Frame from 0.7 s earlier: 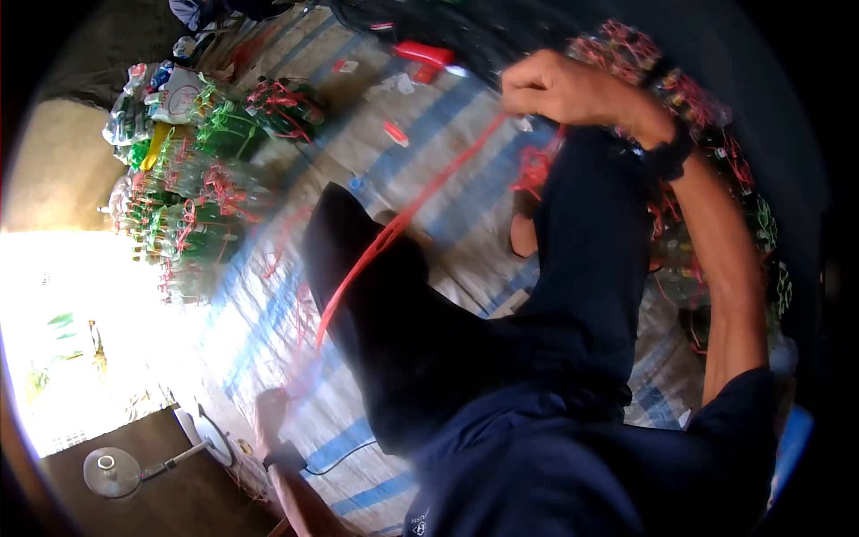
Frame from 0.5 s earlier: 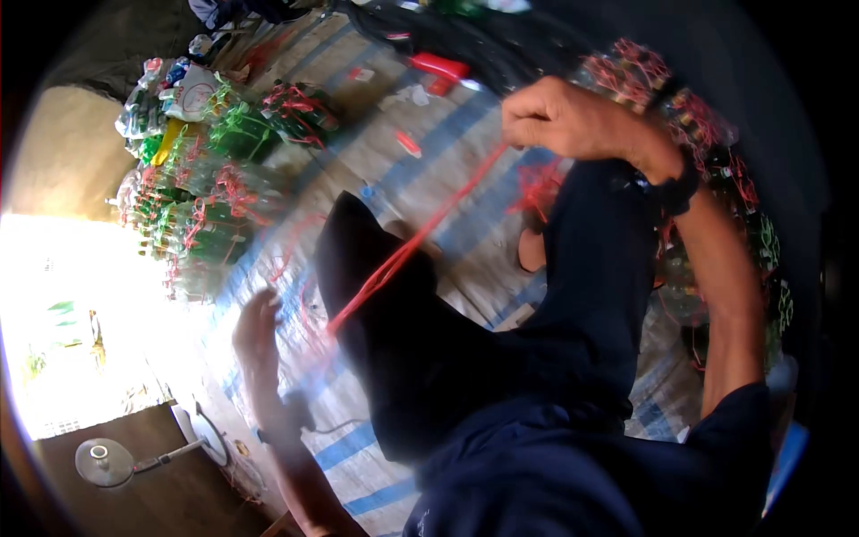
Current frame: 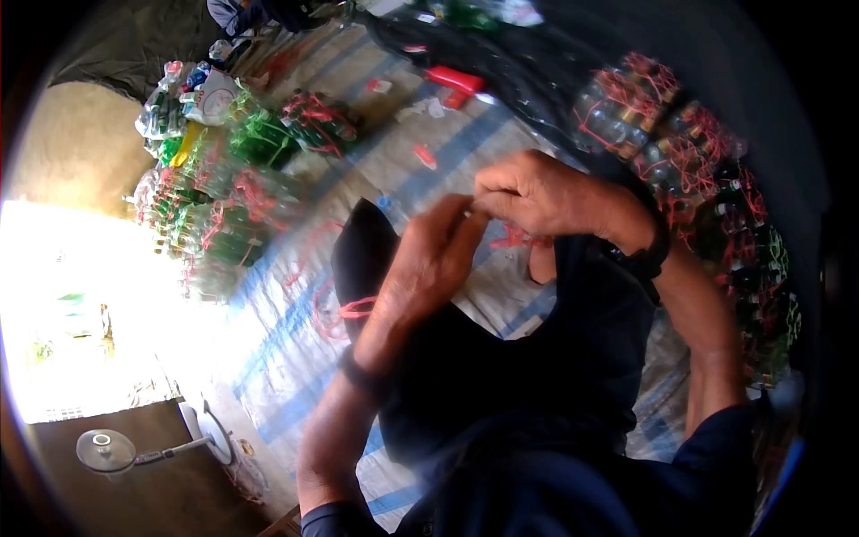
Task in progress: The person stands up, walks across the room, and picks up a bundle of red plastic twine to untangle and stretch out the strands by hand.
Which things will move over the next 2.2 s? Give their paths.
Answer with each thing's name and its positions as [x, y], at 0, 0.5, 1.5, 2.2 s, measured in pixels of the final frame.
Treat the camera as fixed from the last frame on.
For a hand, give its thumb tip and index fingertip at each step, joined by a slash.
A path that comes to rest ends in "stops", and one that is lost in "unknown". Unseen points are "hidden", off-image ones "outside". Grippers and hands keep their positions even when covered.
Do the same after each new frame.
red plastic twine: [360, 307] [436, 196] [471, 176] [494, 248]
left hand: [480, 216]/[482, 210] [346, 240]/[357, 250] [325, 283]/[328, 293] [325, 298]/[326, 270]
right hand: [482, 198]/[493, 197] [513, 153]/[520, 162] [575, 101]/[585, 109] [613, 183]/[628, 184]

